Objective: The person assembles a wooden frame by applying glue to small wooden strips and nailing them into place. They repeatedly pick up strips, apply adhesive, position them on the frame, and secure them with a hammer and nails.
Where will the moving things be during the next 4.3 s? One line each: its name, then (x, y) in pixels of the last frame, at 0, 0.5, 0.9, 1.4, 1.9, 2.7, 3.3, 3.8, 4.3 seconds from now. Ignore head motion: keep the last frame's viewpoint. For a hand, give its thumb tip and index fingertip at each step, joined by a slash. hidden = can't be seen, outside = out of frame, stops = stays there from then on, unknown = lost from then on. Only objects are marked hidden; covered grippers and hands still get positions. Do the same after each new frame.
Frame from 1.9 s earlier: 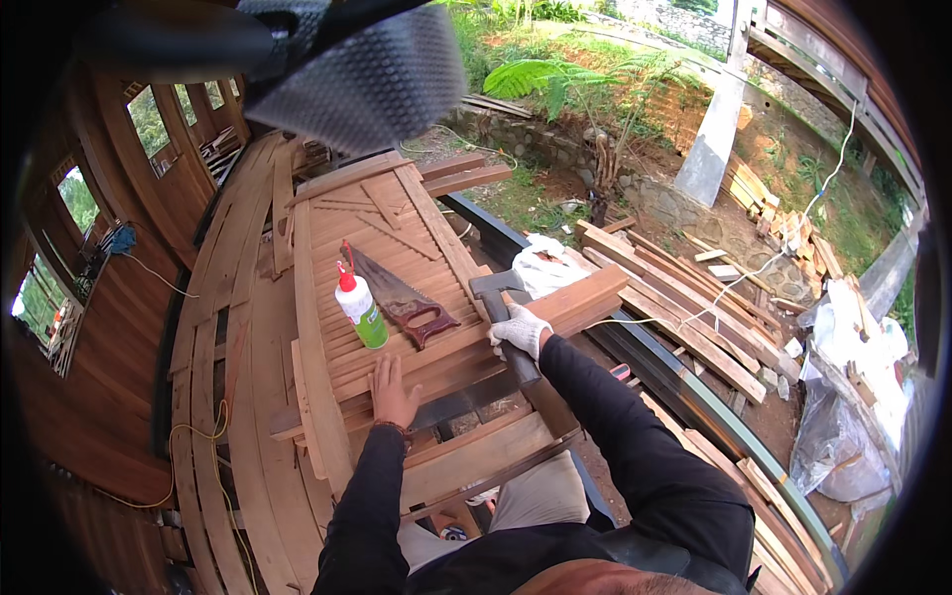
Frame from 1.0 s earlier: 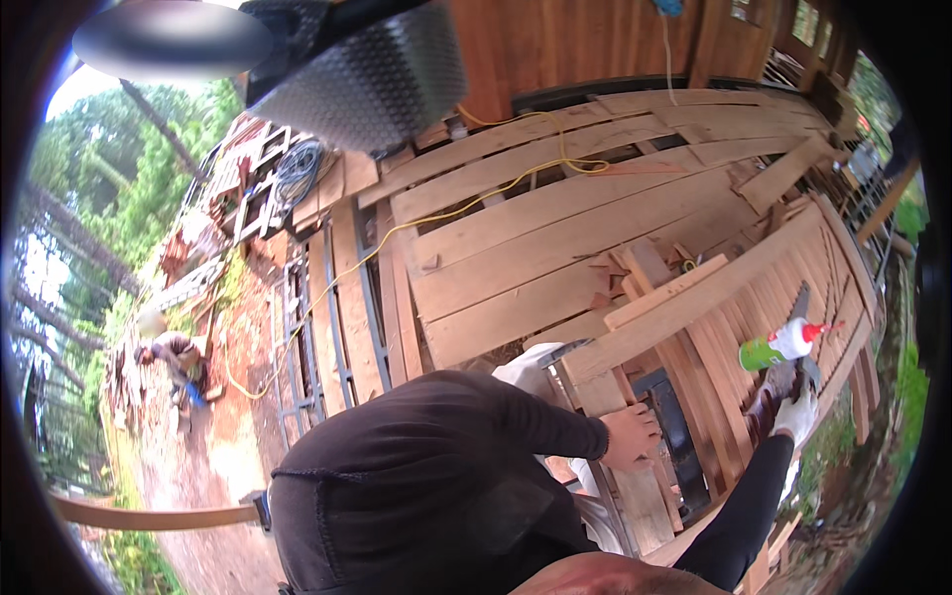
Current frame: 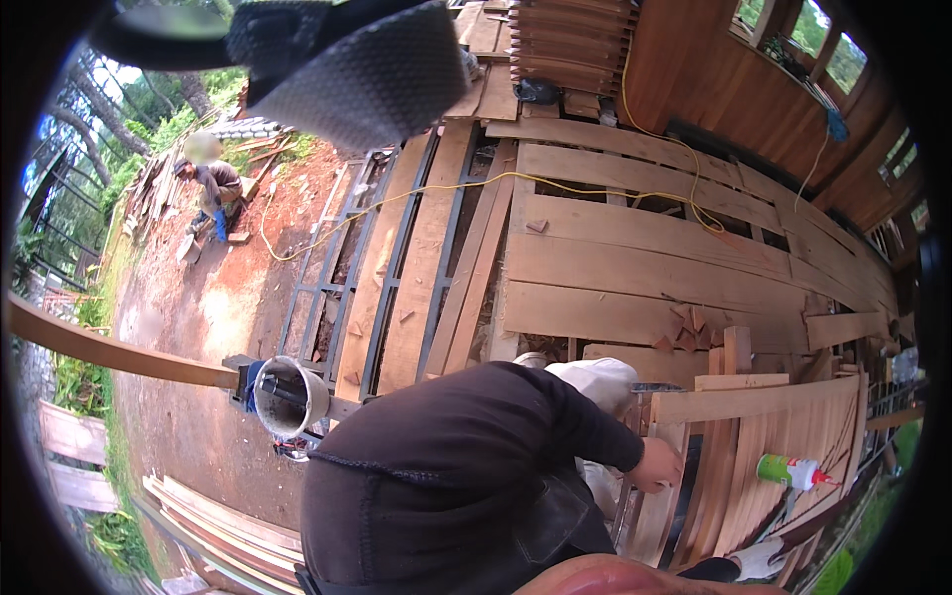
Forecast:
hand saw with reddish-brown handle: (806, 527) (782, 558) outside outside outside (633, 582) (637, 580) (633, 583) (654, 579)
left hand: (657, 491)/(664, 485) (591, 440)/(593, 436) (678, 502)/(685, 499) (713, 549)/(723, 550) (726, 528)/(729, 526) (715, 543)/(710, 524) (714, 538)/(713, 520) (714, 538)/(715, 519) (705, 537)/(713, 523)
right hand: (781, 541)/(783, 550) (759, 566)/(761, 568) outside (616, 583)/outside (607, 594)/outside outside outside outside (603, 588)/(607, 593)

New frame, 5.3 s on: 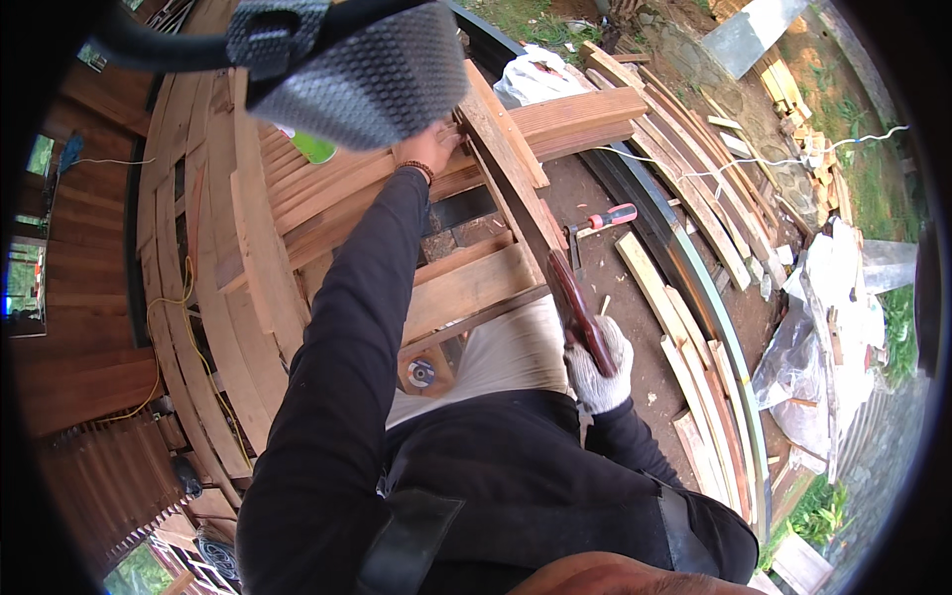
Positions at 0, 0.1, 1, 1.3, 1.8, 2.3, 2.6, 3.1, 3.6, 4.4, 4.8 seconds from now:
hand saw with reddish-brown handle: (533, 231) (543, 243) (531, 214) (537, 230) (550, 253) (542, 232) (534, 223) (558, 214) (536, 112) (499, 91) (492, 95)
left hand: (458, 135)/(442, 127) (459, 135)/(442, 126) (461, 139)/(444, 128) (463, 141)/(445, 130) (461, 143)/(442, 133) (459, 137)/(440, 128) (458, 134)/(439, 125) (460, 137)/(440, 130) (464, 147)/(449, 140) (450, 118)/(433, 99) (450, 116)/(430, 95)
right hand: (566, 338)/(573, 325) (574, 350)/(581, 340) (561, 321)/(567, 309) (569, 342)/(574, 329) (579, 365)/(585, 352) (566, 344)/(571, 330) (561, 333)/(566, 320) (574, 313)/(580, 299) (548, 208)/(557, 192) (514, 171)/(525, 152) (511, 171)/(521, 152)

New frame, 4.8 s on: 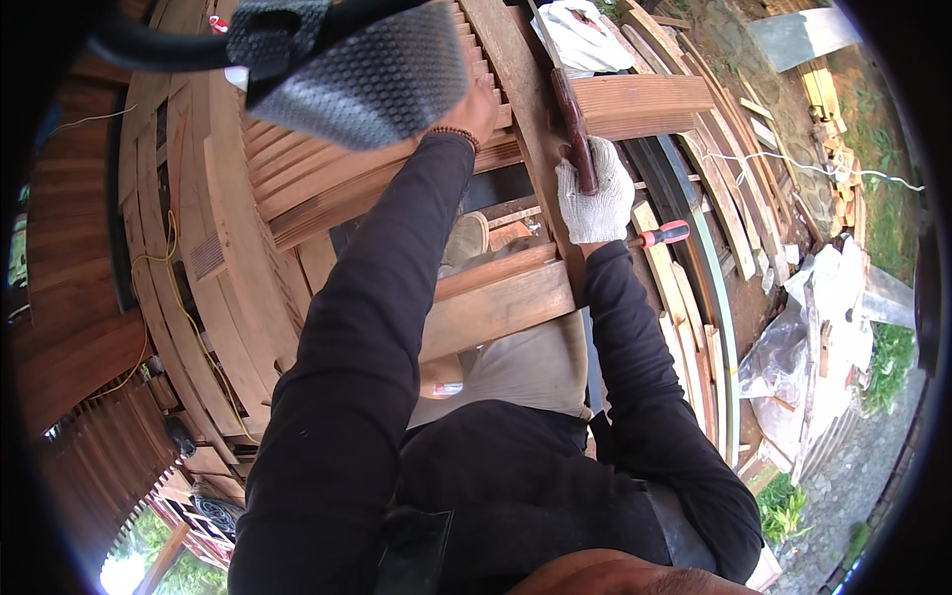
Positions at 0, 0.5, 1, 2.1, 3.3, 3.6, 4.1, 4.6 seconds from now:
hand saw with reddish-brown handle: (556, 67) (550, 73) (557, 75) (547, 66) (457, 47) stops
left hand: (488, 75)/(463, 45) (485, 73)/(464, 43) (496, 74)/(471, 42) (455, 149)/(444, 127) (345, 193)/(337, 163) stops
right hand: (561, 163)/(577, 141) (562, 162)/(573, 139) (567, 163)/(581, 143) (559, 163)/(574, 147) (368, 179)/(358, 161) stops

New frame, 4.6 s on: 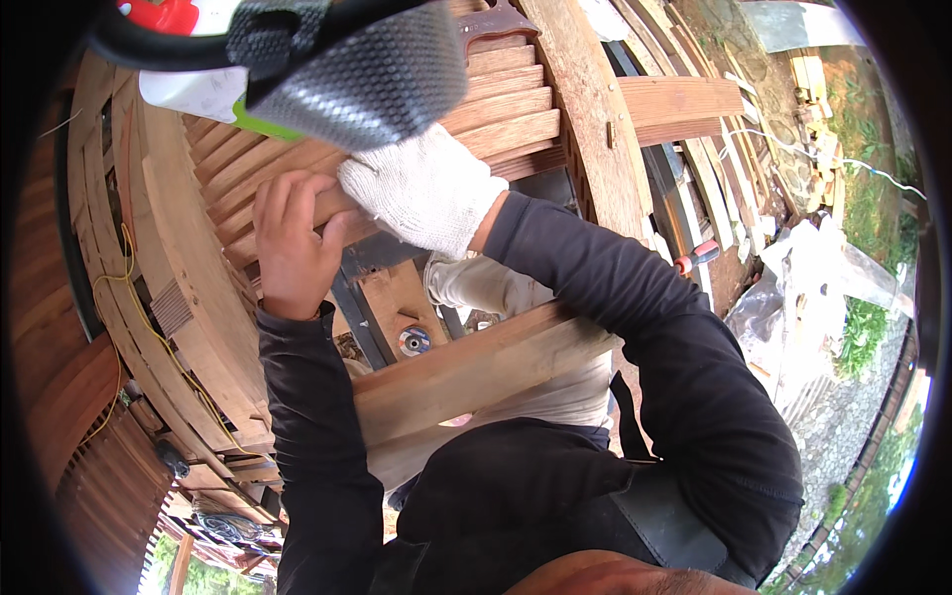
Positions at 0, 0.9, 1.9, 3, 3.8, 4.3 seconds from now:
left hand: (336, 216)/(326, 183) (336, 217)/(319, 187) (359, 199)/(349, 165) (375, 195)/(359, 163) (390, 185)/(372, 158) (390, 182)/(372, 154)
right hand: (368, 200)/(357, 181) (373, 203)/(351, 175) (407, 200)/(379, 162) (436, 74)/(449, 17) outside outside

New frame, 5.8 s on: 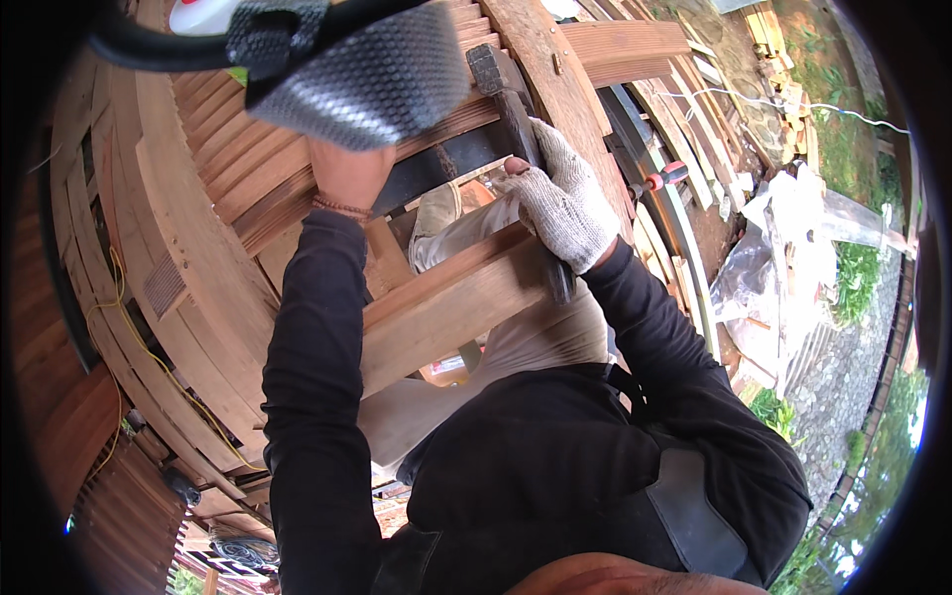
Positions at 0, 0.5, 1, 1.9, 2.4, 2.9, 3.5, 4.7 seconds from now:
hammer with dark handle: (519, 137) (496, 149) (487, 157) (506, 125) (474, 160) outside outside outside
left hand: (390, 114)/(382, 88) (390, 113)/(383, 87) (390, 113)/(383, 84) (396, 114)/(388, 85) (392, 118)/(381, 90) (397, 117)/(376, 98) (346, 147)/(318, 118) (226, 207)/(181, 196)
right hand: (503, 179)/(519, 139) (475, 185)/(507, 134) (471, 183)/(498, 127) (468, 161)/(494, 115) (457, 205)/(482, 127) outside (375, 125)/(352, 94) (485, 224)/(503, 205)

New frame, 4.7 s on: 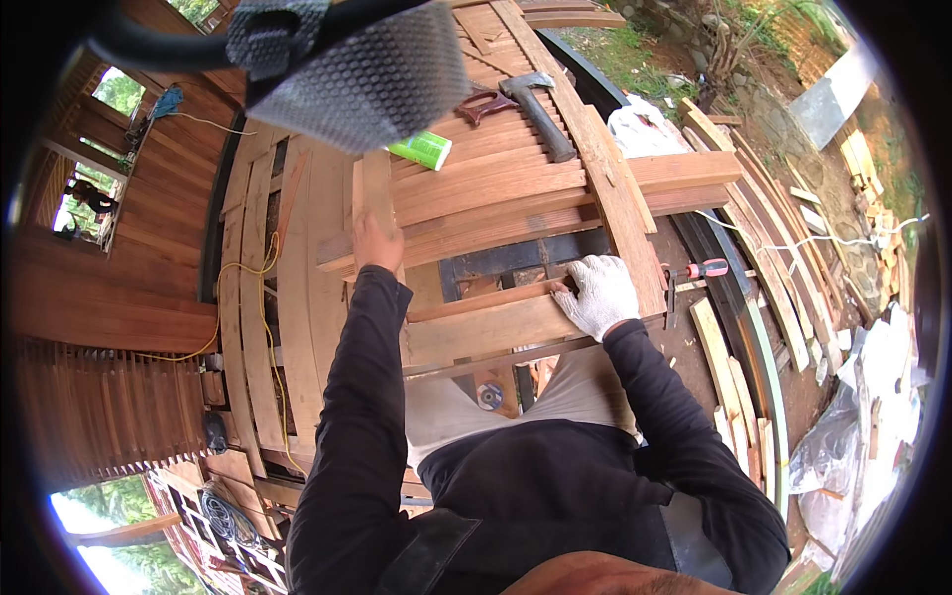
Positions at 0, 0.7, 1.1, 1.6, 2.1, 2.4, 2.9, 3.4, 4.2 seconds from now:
white and green glue bottle with red cap: (412, 147) (412, 147) (408, 132) (424, 141) (435, 149) stops
left hand: (400, 231)/(373, 208) (417, 265)/(380, 241) (421, 269)/(382, 243) (411, 275)/(375, 247) (406, 270)/(371, 245) (412, 267)/(381, 242) (470, 297)/(457, 287) (474, 299)/(462, 291) (478, 310)/(468, 298)
right hand: (560, 286)/(576, 278) (533, 243)/(542, 211) (421, 160)/(434, 120) (429, 160)/(444, 126) (486, 251)/(499, 207) (549, 303)/(566, 278) (578, 218)/(588, 175) (607, 172)/(632, 145) (622, 230)/(635, 184)

